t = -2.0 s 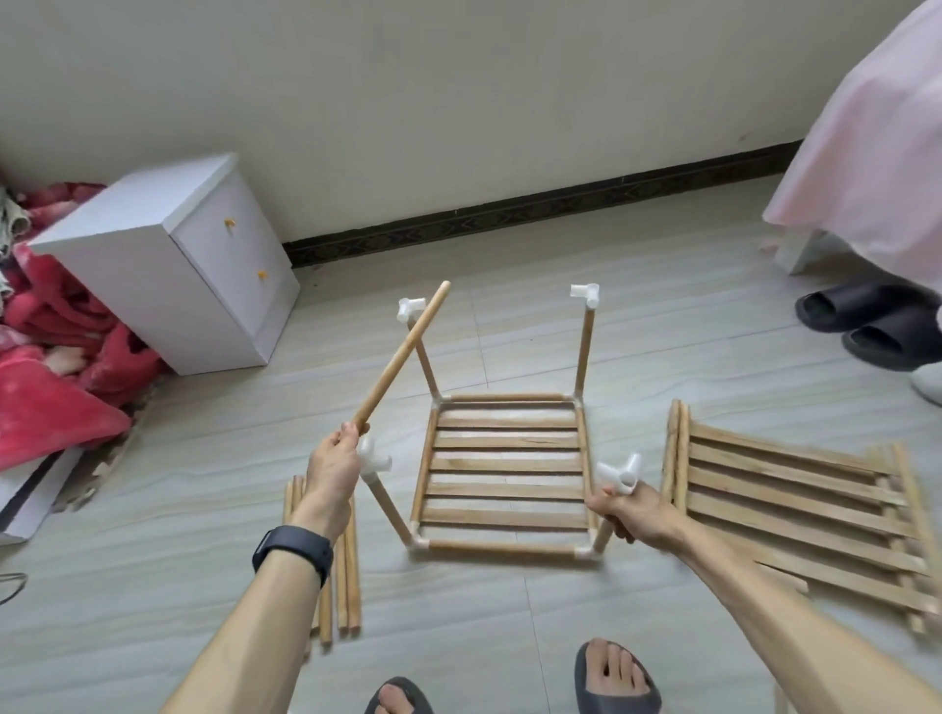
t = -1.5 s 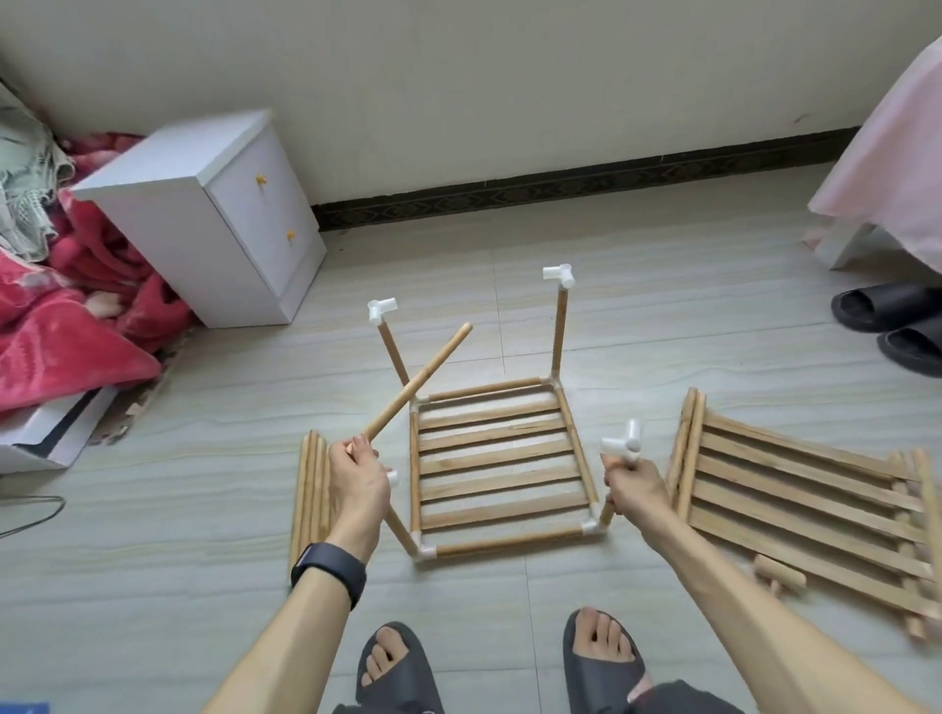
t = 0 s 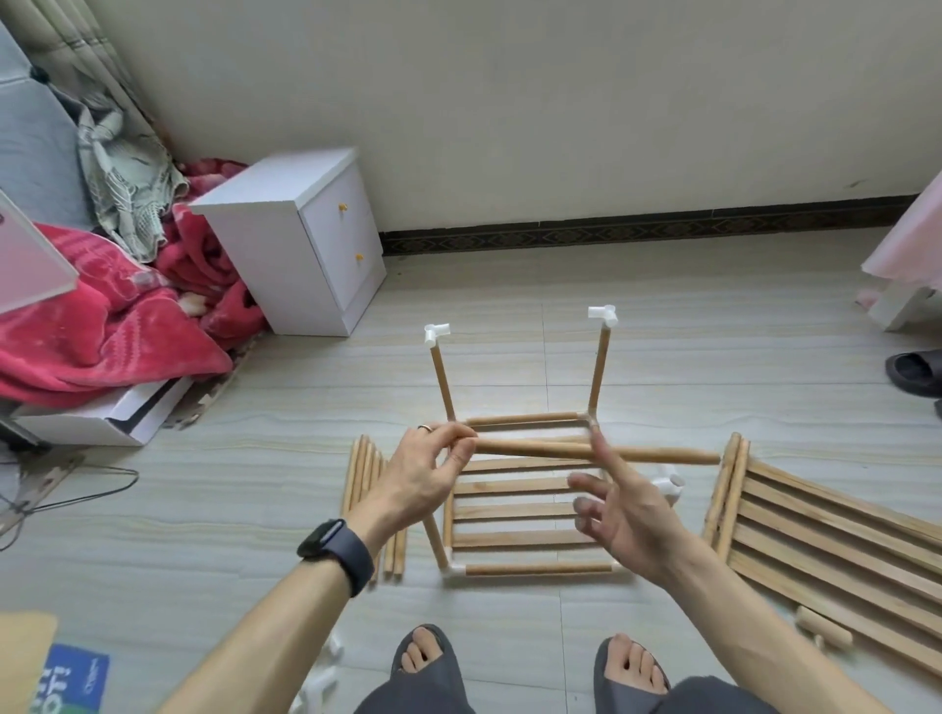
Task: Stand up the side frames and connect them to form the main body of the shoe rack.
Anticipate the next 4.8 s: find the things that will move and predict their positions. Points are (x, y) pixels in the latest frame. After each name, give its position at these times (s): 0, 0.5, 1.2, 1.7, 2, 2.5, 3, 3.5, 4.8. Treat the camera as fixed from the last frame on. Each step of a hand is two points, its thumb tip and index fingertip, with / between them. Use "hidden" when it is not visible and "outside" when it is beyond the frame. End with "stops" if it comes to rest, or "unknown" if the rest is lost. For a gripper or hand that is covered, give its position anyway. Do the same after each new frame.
wooden rack frame with white connectors: (523, 486) (521, 465) (512, 468) (507, 475) (506, 476) (536, 478) (558, 457) (559, 461) (527, 476)
wooden rod: (589, 450) (580, 478) (561, 484) (539, 490) (540, 489) (549, 490) (529, 493) (535, 496) (534, 499)
left hand: (472, 441)/(480, 443) (433, 452)/(424, 462) (429, 462)/(436, 488) (428, 469)/(426, 499) (423, 463)/(424, 492) (488, 449)/(481, 428) (648, 502)/(631, 491) (662, 506)/(615, 502) (412, 446)/(428, 458)
right hand: (586, 434)/(572, 450) (569, 464)/(556, 480) (557, 472)/(547, 488) (540, 475)/(536, 489) (527, 477)/(515, 494) (612, 535)/(609, 550) (667, 482)/(653, 524) (671, 473)/(651, 508) (640, 483)/(640, 509)

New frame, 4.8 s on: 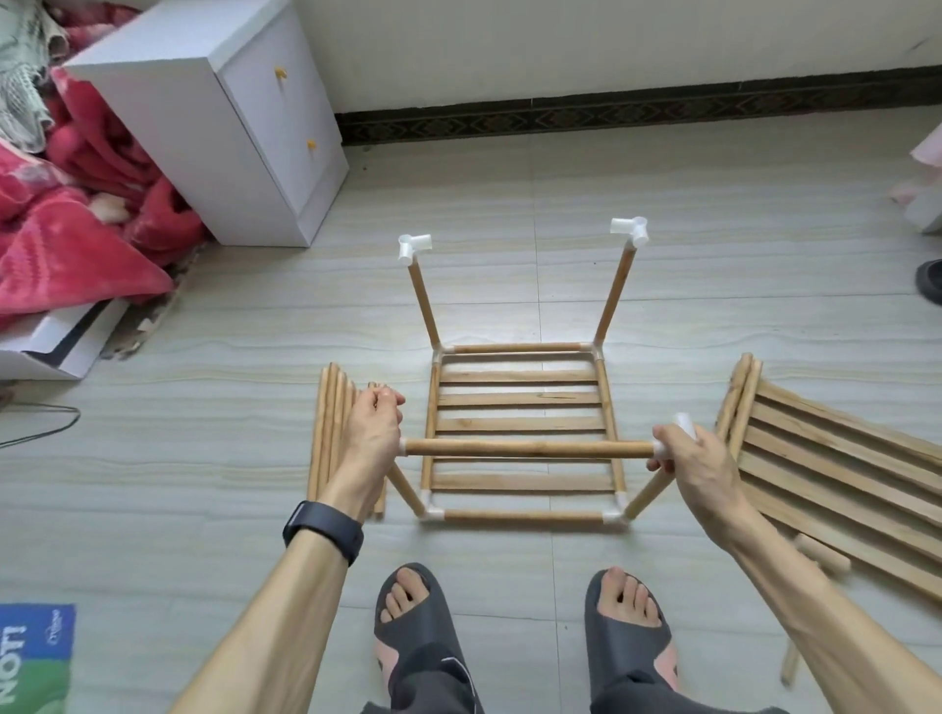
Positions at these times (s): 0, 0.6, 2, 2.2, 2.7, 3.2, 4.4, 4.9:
wooden rack frame with white connectors: (521, 420) (525, 388) (533, 408) (530, 408) (536, 390) (525, 398) (486, 383) (482, 437)
wooden rod: (530, 448) (593, 389) (608, 253) (607, 253) (545, 209) (522, 215) stops
wooden rod: (318, 434) (318, 434) (318, 434) (318, 434) (318, 434) (318, 434) (309, 431) (449, 358)
left hand: (382, 387)/(402, 400) (488, 402)/(489, 405) (454, 355)/(441, 333) (383, 341)/(373, 305) (422, 379)/(416, 397) (443, 409)/(436, 426) (312, 487)/(305, 494) (337, 406)/(347, 382)
right hand: (658, 428)/(654, 457) (643, 316)/(702, 345) (595, 397)/(636, 368) (529, 475)/(532, 516) (686, 368)/(669, 397) (700, 364)/(701, 378) (394, 471)/(401, 457) (433, 346)/(432, 363)

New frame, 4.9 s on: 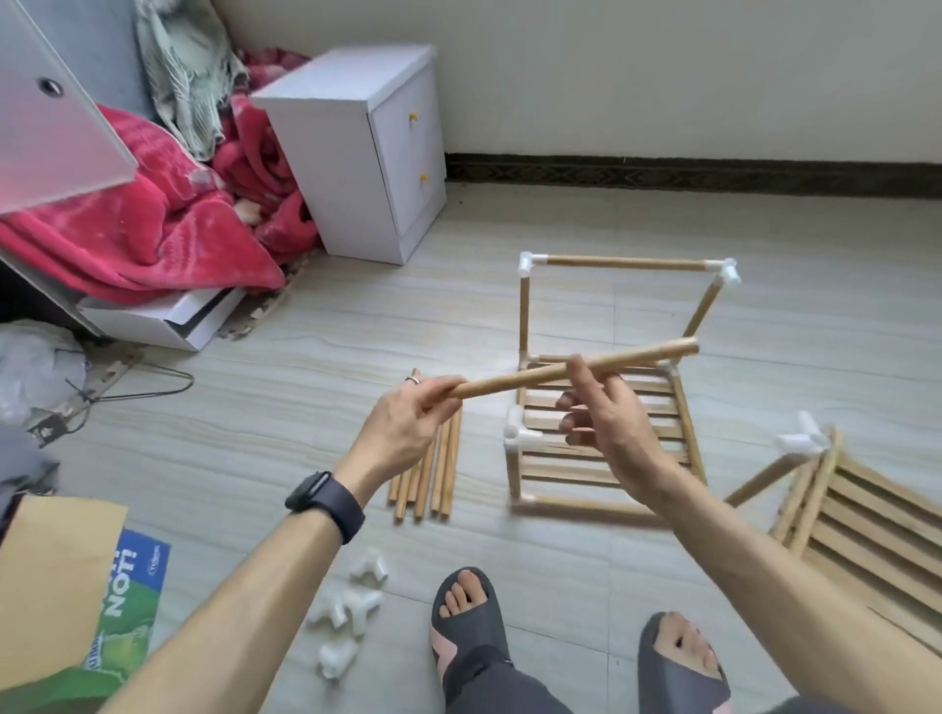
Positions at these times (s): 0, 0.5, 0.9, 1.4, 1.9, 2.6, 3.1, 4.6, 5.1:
wooden rack frame with white connectors: (596, 442) (630, 432) (625, 433) (615, 427) (607, 415) (649, 393) (661, 394) (627, 406) (632, 409)
wooden rod: (567, 371) (824, 521) (768, 491) (731, 463) (689, 456) (749, 425) (780, 397) (671, 401) (686, 397)
left hand: (456, 399)/(465, 380) (530, 401)/(528, 408) (525, 400)/(523, 418) (517, 397)/(518, 415) (514, 412)/(514, 429) (746, 467)/(720, 413) (780, 455)/(785, 425) (497, 384)/(519, 377) (504, 377)/(523, 379)
right hand: (572, 355)/(551, 373) (727, 458)/(713, 473) (705, 459)/(691, 471) (696, 445)/(691, 462) (656, 444)/(650, 460) (873, 437)/(837, 462) (783, 428)/(765, 449) (755, 446)/(756, 451) (761, 437)/(757, 442)

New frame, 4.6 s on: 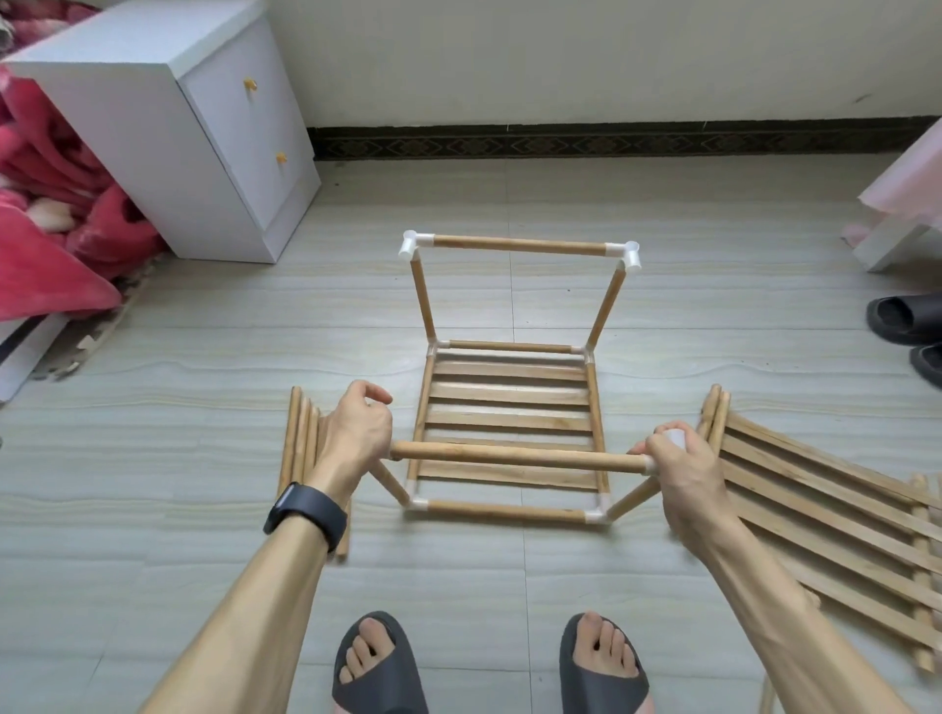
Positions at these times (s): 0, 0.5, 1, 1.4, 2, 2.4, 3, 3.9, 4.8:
wooden rack frame with white connectors: (509, 420) (511, 422) (511, 426) (513, 428) (513, 442) (519, 443) (551, 412) (552, 421) (515, 491)
wooden rod: (518, 456) (519, 443) (521, 448) (520, 462) (527, 474) (520, 477) (466, 484) (468, 498) (546, 555)
slatted wooden shelf panel: (836, 515) (836, 515) (836, 515) (836, 515) (836, 515) (836, 515) (836, 520) (880, 503) (509, 319)
left hand: (364, 411)/(391, 398) (372, 401)/(397, 399) (372, 408)/(396, 407) (368, 422)/(394, 417) (370, 435)/(394, 431) (386, 407)/(392, 416) (717, 477)/(674, 461) (728, 488)/(686, 451) (320, 367)/(310, 363)
right hand: (644, 443)/(647, 446) (648, 433)/(646, 437) (655, 430)/(640, 436) (661, 444)/(643, 447) (662, 454)/(650, 459) (660, 458)/(647, 461) (863, 593)/(846, 610) (900, 559)/(906, 555) (746, 434)/(689, 460)

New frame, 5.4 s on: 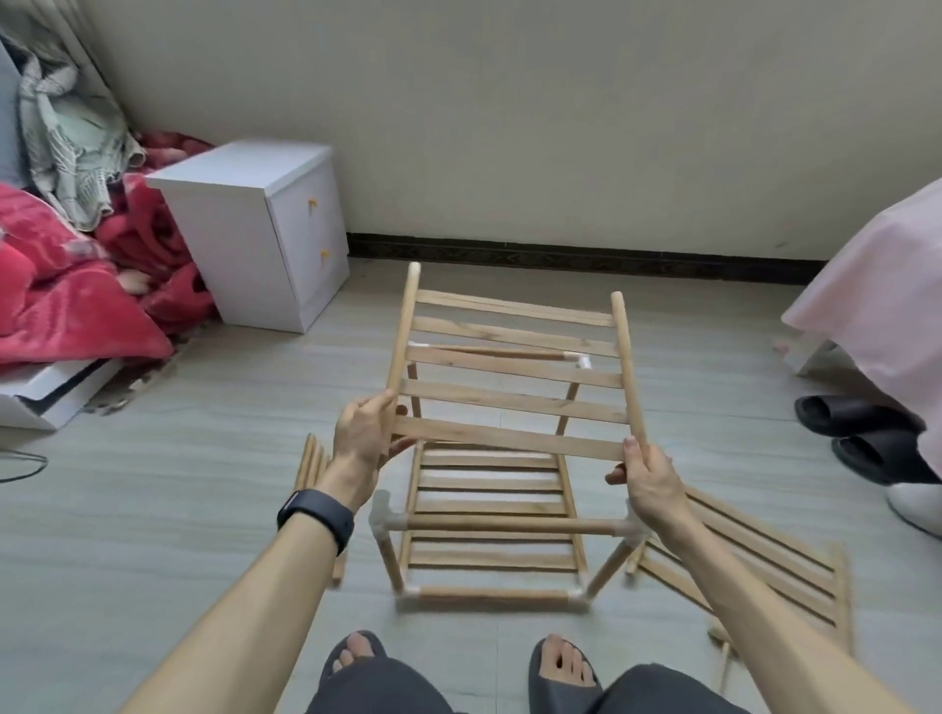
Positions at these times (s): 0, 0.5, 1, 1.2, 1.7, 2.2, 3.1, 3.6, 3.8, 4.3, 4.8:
wooden rack frame with white connectors: (492, 505) (492, 505) (492, 505) (487, 509) (488, 507) (458, 482) (458, 475) (465, 465) (465, 460) (464, 463) (484, 470)
wooden rod: (497, 352) (497, 352) (497, 352) (497, 352) (497, 352) (510, 350) (525, 364) (532, 362) (531, 361) (533, 360) (591, 420)
wooden rod: (511, 523) (511, 523) (511, 523) (511, 523) (511, 523) (419, 489) (392, 487) (398, 480) (400, 478) (396, 480) (404, 363)
slatted wooden shelf panel: (512, 371) (516, 404) (499, 411) (497, 413) (494, 419) (466, 412) (467, 422) (469, 411) (466, 408) (469, 409) (490, 394)
left hand: (390, 391)/(398, 401) (392, 462)/(395, 447) (380, 465)/(394, 462) (375, 447)/(387, 473) (388, 466)/(381, 478) (556, 535)/(519, 519) (505, 539)/(491, 525) (512, 568)/(512, 483) (515, 555)/(510, 498) (502, 562)/(499, 513) (376, 467)/(411, 416)
right hand: (629, 434)/(621, 462) (621, 452)/(618, 480) (605, 457)/(606, 483) (607, 460)/(607, 484) (605, 464)/(604, 487) (535, 477)/(529, 481) (499, 514)/(502, 509) (523, 474)/(512, 506) (530, 469)/(525, 486) (523, 484)/(524, 496) (583, 482)/(584, 479)

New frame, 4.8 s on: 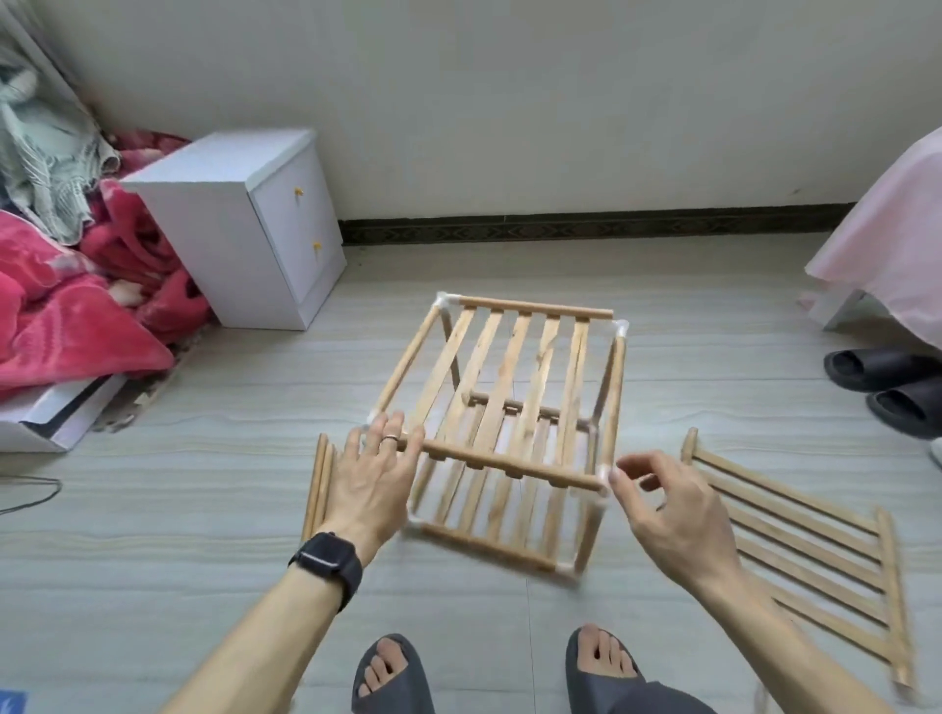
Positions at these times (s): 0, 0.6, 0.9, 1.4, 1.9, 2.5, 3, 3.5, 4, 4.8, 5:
wooden rack frame with white connectors: (503, 464) (520, 426) (533, 435) (532, 440) (529, 438) (535, 439) (539, 441) (541, 428) (541, 429) (500, 459) (498, 458)
wooden rod: (612, 400) (582, 439) (571, 461) (581, 467) (584, 465) (592, 467) (593, 464) (588, 461) (582, 460) (471, 482) (468, 483)
wooden rod: (408, 361) (463, 309) (516, 304) (501, 304) (502, 307) (500, 305) (502, 305) (503, 304) (507, 302) (545, 316) (560, 322)
slatted wooden shelf panel: (503, 386) (524, 364) (541, 371) (537, 371) (539, 372) (541, 373) (545, 377) (542, 366) (543, 366) (510, 386) (516, 390)
left hand: (389, 472)/(421, 415) (506, 472)/(494, 473) (456, 451)/(451, 452) (451, 455)/(463, 477) (478, 462)/(493, 475) (472, 463)/(489, 477) (467, 465)/(483, 474) (460, 439)/(463, 442) (457, 433)/(463, 440) (593, 518)/(573, 498) (586, 514)/(574, 513)
right hand: (612, 475)/(613, 471) (532, 477)/(541, 452) (457, 496)/(480, 471) (447, 499)/(491, 501) (452, 506)/(485, 501) (462, 506)/(486, 495) (457, 503)/(489, 486) (472, 490)/(474, 436) (469, 471)/(475, 442) (580, 494)/(566, 520) (585, 479)/(577, 486)

